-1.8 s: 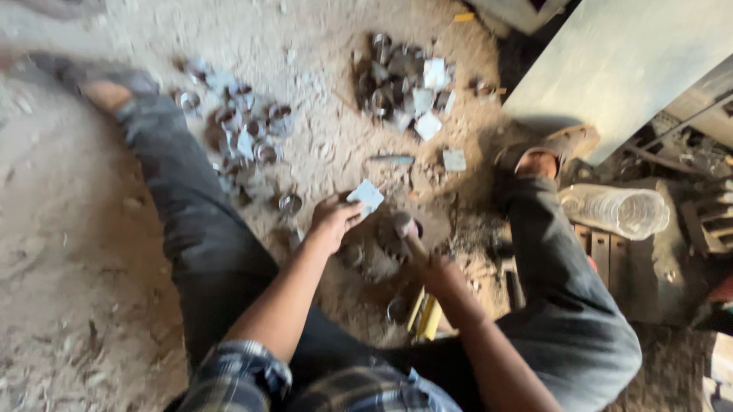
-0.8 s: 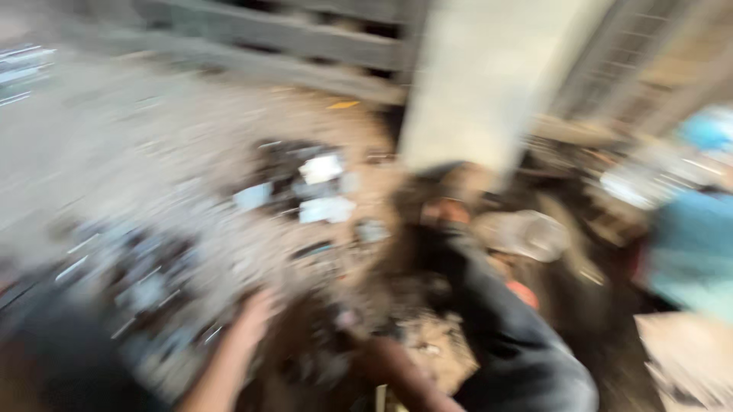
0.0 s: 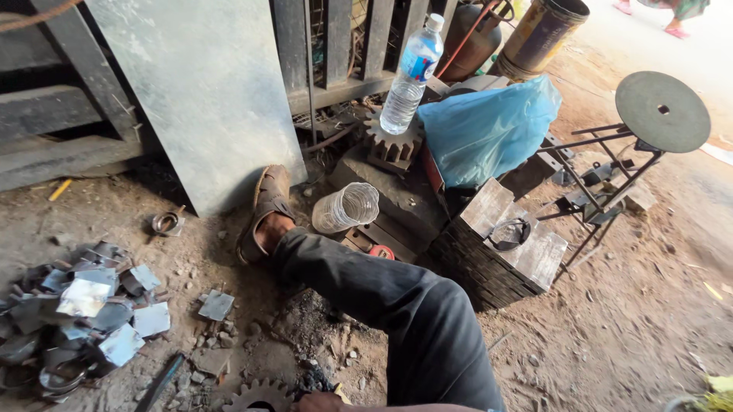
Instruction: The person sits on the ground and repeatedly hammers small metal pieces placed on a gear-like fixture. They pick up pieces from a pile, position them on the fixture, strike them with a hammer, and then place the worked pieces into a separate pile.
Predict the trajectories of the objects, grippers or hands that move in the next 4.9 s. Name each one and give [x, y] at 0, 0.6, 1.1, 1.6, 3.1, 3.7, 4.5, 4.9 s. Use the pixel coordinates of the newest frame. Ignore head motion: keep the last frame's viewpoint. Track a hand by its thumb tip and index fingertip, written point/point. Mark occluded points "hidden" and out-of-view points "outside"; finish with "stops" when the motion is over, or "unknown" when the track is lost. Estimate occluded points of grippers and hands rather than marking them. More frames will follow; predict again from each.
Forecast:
wooden-handled hammer: outside outside outside [181, 410] outside outside outside outside
left hand: [254, 358]/[251, 360] [227, 337]/[230, 335] outside outside outside outside outside outside
right hand: [275, 407]/[285, 406] outside outside outside outside outside outside outside

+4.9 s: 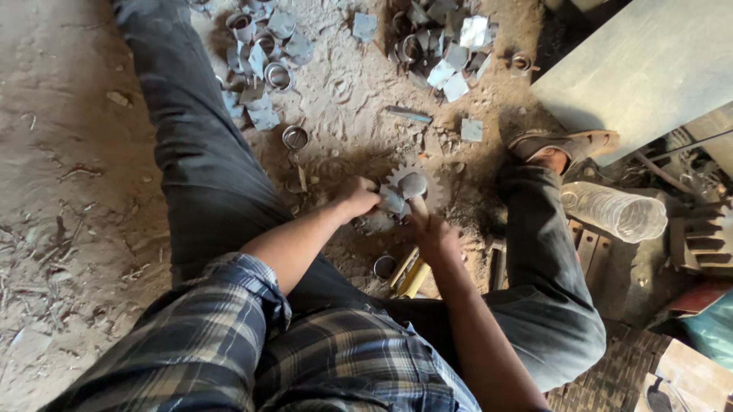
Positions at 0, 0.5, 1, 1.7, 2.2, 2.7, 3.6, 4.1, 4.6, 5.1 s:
wooden-handled hammer: [418, 203] [420, 200] [443, 196] [429, 202] [445, 193] [436, 197] [427, 195] stops
left hand: [382, 199]/[384, 196] [381, 208]/[384, 209] [388, 199]/[376, 193] [388, 205]/[383, 200] [388, 196]/[387, 196] [391, 201]/[386, 206] [386, 197]/[386, 197] [382, 196]/[382, 190] [392, 201]/[375, 179] [390, 205]/[374, 199]
right hand: [418, 209]/[421, 211] [411, 214]/[418, 231] [434, 204]/[429, 215] [418, 216]/[420, 231] [437, 207]/[434, 221] [430, 211]/[429, 230] [426, 207]/[423, 229] [419, 212]/[420, 232] [415, 220]/[427, 222] [420, 215]/[422, 237]

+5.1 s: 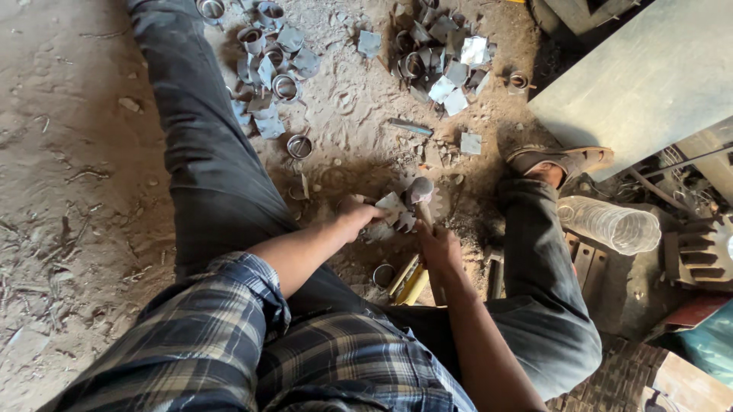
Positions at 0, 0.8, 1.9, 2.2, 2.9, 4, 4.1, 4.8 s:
square metal plate with ring: [391, 207] [389, 210] [388, 211] [392, 206] [395, 207] [354, 171] [374, 145] [416, 59]
left hand: [389, 213]/[373, 206] [386, 207]/[373, 207] [386, 206]/[380, 202] [388, 210]/[382, 220] [388, 208]/[380, 212] [357, 173]/[355, 172] [377, 149]/[374, 147] [342, 133]/[338, 126]

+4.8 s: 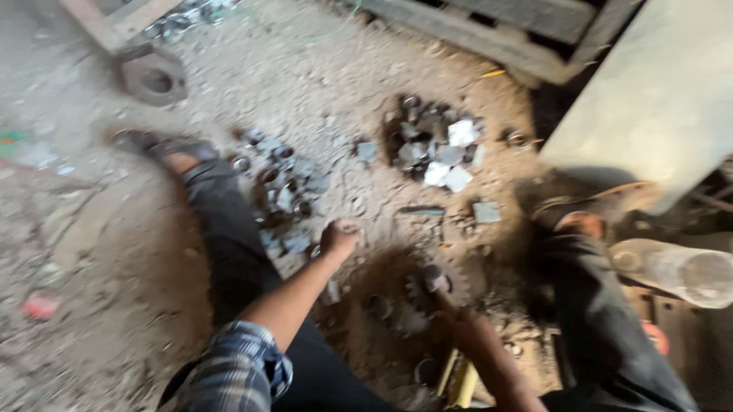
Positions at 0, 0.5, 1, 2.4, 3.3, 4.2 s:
wooden-handled hammer: [441, 293] [443, 295] [446, 294] [463, 284] [462, 284] [447, 282]
square metal plate with ring: hidden hidden [308, 202] [413, 286] [414, 284] [421, 291]
left hand: [361, 232]/[357, 227] [310, 215]/[310, 188] [314, 197]/[313, 190] [393, 303]/[410, 285] [405, 283]/[401, 283] [409, 293]/[409, 292]
right hand: [439, 317]/[445, 330] [442, 318]/[452, 327] [442, 316]/[453, 329] [454, 300]/[464, 311] [453, 300]/[458, 312] [446, 301]/[455, 316]

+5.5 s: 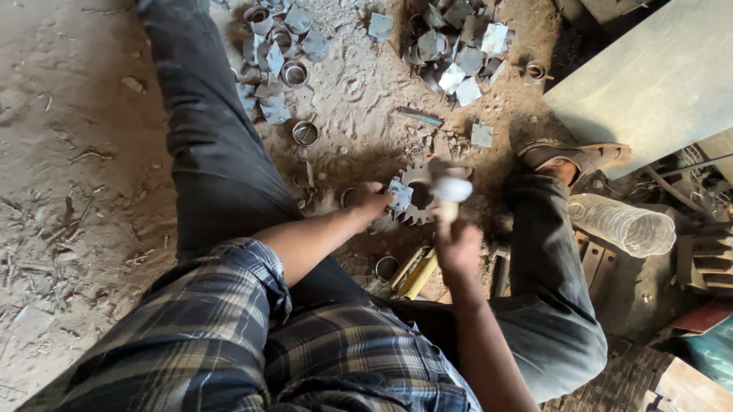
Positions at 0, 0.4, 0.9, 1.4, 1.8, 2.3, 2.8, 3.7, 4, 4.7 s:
wooden-handled hammer: [448, 206] [462, 192] [428, 197] [466, 202] [462, 191] [425, 200] [454, 203] [424, 199] [430, 195] [418, 201]
right hand: [436, 208]/[440, 220] [456, 205]/[446, 212] [424, 217]/[429, 230] [458, 207]/[451, 207] [460, 207]/[449, 228] [424, 217]/[433, 235] [442, 209]/[437, 208] [418, 215]/[432, 227] [425, 212]/[426, 232] [414, 218]/[426, 229]

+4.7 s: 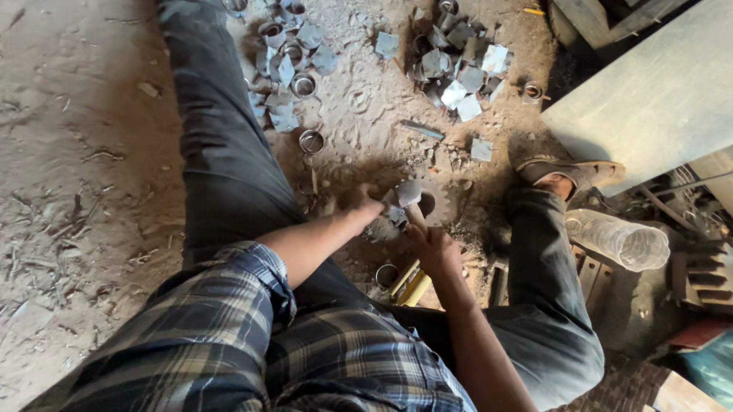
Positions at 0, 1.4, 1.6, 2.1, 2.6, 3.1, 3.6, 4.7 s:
wooden-handled hammer: [413, 211] [431, 205] [433, 204] [421, 205] [431, 205] [429, 203] [427, 207] [437, 204]
left hand: [387, 206]/[377, 197] [391, 211]/[384, 211] [390, 208]/[386, 205] [389, 209]/[381, 210] [390, 211]/[384, 203] [396, 210]/[389, 219] stops
right hand: [409, 227]/[420, 238] [424, 222]/[427, 239] [425, 221]/[422, 241] [415, 223]/[426, 234] [422, 218]/[430, 234] [424, 222]/[426, 236] [424, 225]/[428, 235] [429, 213]/[440, 203]

